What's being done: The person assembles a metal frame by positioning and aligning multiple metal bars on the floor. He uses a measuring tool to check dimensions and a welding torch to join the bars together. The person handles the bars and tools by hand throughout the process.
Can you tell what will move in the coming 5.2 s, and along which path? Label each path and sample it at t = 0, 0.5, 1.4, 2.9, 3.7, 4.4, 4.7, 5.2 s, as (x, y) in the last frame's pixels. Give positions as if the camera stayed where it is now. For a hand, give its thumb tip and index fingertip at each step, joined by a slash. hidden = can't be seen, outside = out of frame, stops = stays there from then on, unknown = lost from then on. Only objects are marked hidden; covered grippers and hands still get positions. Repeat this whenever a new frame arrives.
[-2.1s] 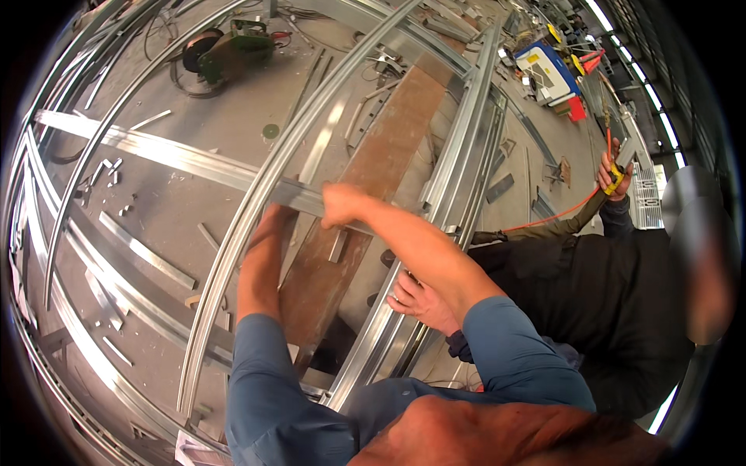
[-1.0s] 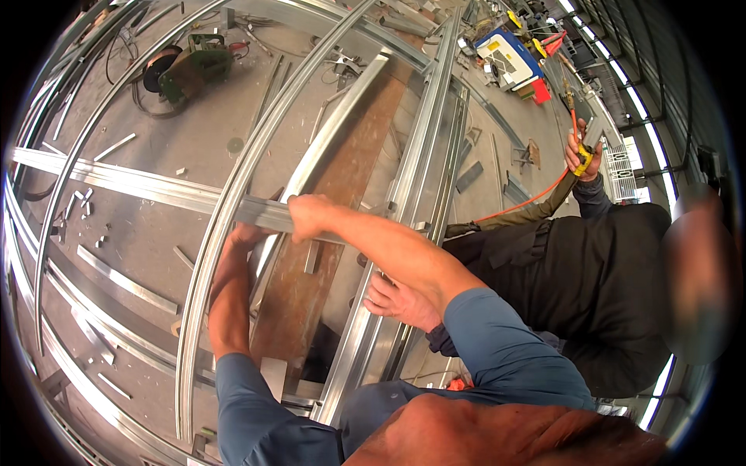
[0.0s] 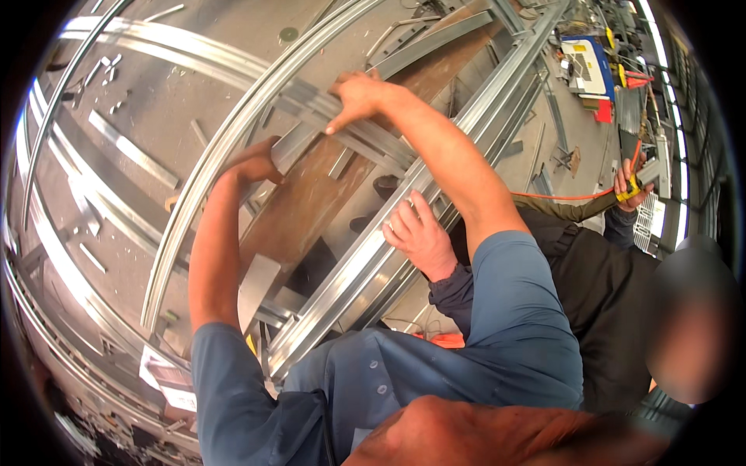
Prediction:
wide curved metal bar: (298, 142) (319, 163) (312, 279) hidden hidden hidden hidden hidden
left hand: (280, 179)/(279, 140) (300, 203)/(290, 171) (283, 375)/(266, 352) (392, 360)/(394, 344) (524, 246)/(518, 235) (560, 177)/(551, 167) (556, 127)/(547, 118) (539, 71)/(528, 69)
right hand: (332, 136)/(334, 96) (356, 144)/(357, 106) (349, 360)/(350, 350) (410, 342)/(406, 340) (488, 292)/(484, 293) (561, 213)/(557, 214) (571, 162)/(567, 161) (582, 92)/(576, 90)

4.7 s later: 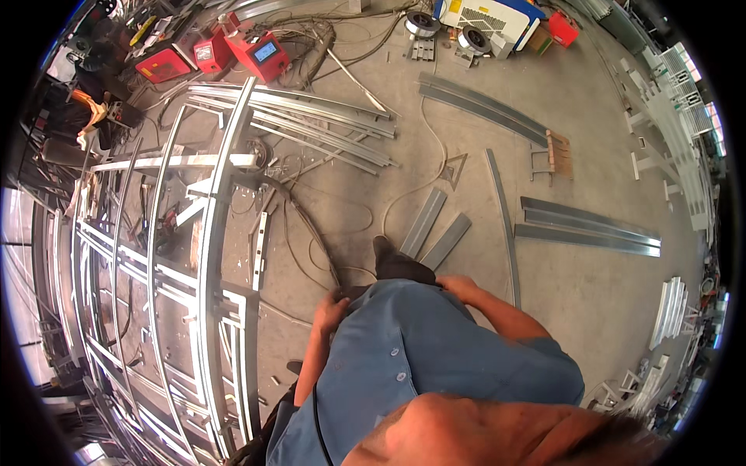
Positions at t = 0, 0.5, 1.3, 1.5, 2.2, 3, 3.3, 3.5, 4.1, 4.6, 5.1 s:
left hand: (346, 302)/(339, 290) (315, 216)/(312, 219) (337, 64)/(331, 70) (335, 53)/(330, 62) outside/(324, 4) (377, 16)/(378, 23) (361, 24)/(363, 32) (349, 30)/(351, 40) (343, 34)/(347, 43) (297, 44)/(302, 53) (296, 46)/(300, 55)
right hand: (438, 293)/(439, 290) (388, 162)/(386, 165) (379, 33)/(379, 40) (388, 6)/(385, 12) outside outside outside outside/(309, 1) (282, 8)/(283, 14) (254, 27)/(256, 30) (247, 34)/(250, 38)

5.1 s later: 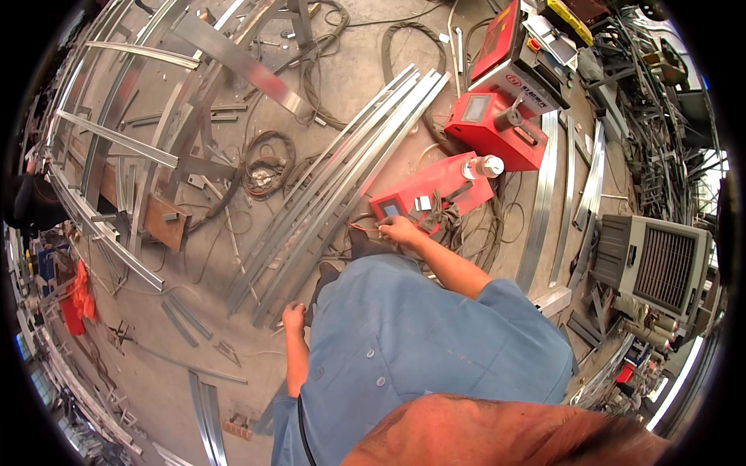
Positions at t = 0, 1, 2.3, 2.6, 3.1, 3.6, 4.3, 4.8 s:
left hand: (301, 303)/(296, 300) (299, 294)/(295, 291) (295, 51)/(293, 55) (331, 6)/(328, 10) outside outside outside (311, 9)/(307, 12)
right hand: (380, 229)/(380, 228) (386, 226)/(387, 225) (425, 67)/(423, 70) (424, 71)/(421, 73) outside outside outside outside

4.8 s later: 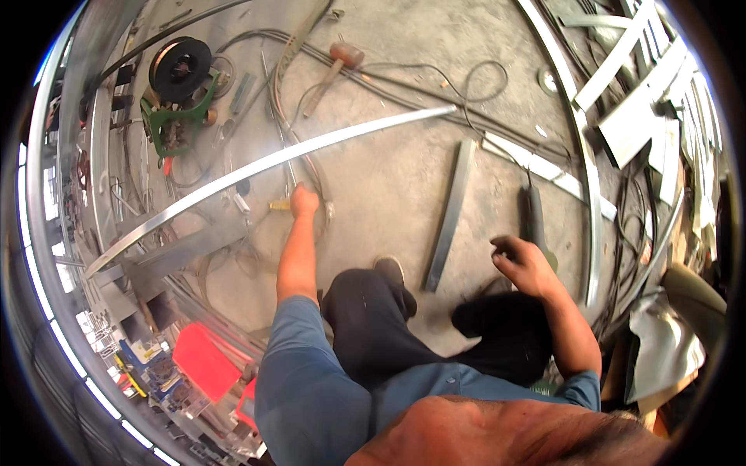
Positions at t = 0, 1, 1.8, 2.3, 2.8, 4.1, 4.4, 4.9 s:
thin metal rod: (287, 163) (364, 189) (448, 229) hidden hidden hidden hidden hidden
left hand: (308, 190)/(303, 184) (408, 213)/(411, 213) (440, 245)/(436, 225) unknown
right hand: (498, 259)/(496, 243) (412, 192)/(416, 187) (566, 235)/(575, 220) unknown

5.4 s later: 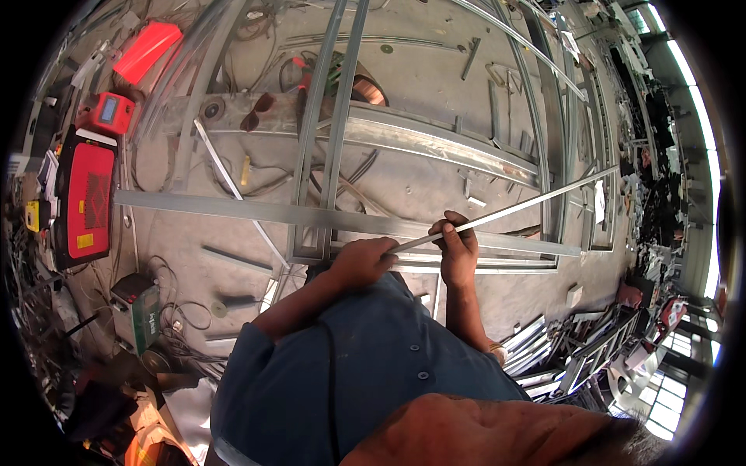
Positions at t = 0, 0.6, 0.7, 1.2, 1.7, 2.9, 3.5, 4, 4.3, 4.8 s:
thin metal rod: (490, 217) (425, 145) (417, 136) (414, 131) (383, 115) (322, 125) (328, 120) (326, 117) (327, 122) (327, 137)
left hand: (394, 261)/(393, 248) (365, 235)/(360, 221) (362, 235)/(356, 222) (363, 232)/(355, 216) (346, 224)/(337, 214) (319, 195)/(313, 192) (327, 169)/(317, 170) (327, 179)/(315, 174) (322, 187)/(317, 177) (326, 220)/(320, 208)
right hand: (447, 225)/(445, 214) (389, 178)/(383, 173) (379, 180)/(374, 176) (375, 188)/(370, 186) (357, 164)/(353, 163) (331, 163)/(332, 159) (368, 186)/(369, 179) (326, 140)/(329, 129) (332, 133)/(335, 128) (333, 133)/(335, 123)

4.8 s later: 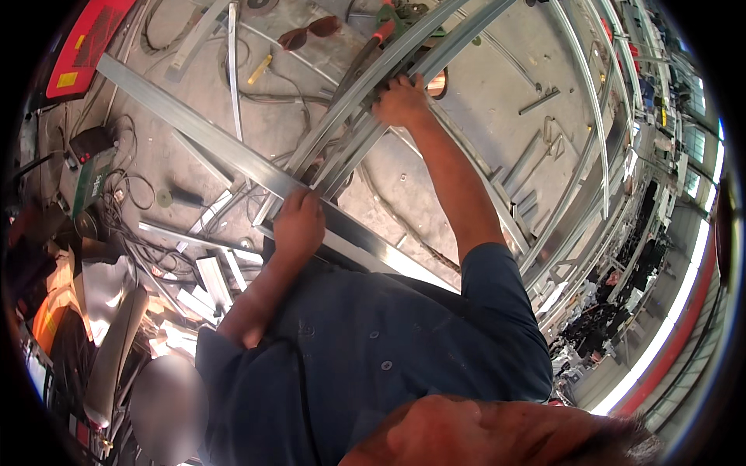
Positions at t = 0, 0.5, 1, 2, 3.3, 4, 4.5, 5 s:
thin metal rod: (369, 111) (363, 114) (370, 106) (368, 106) (386, 86) (389, 83) (387, 85) (388, 96)
left hand: (316, 206)/(316, 190) (325, 205)/(327, 192) (332, 171)/(335, 155) (358, 170)/(333, 152) (359, 155)/(342, 142) (361, 155)/(345, 140) (361, 160)/(342, 136) (363, 187)/(361, 162)
right hand: (376, 106)/(385, 94) (375, 104)/(386, 89) (374, 104)/(383, 93) (362, 117)/(371, 101) (355, 121)/(362, 108) (358, 122)/(368, 106) (365, 136)/(374, 115) (389, 210)/(399, 193)

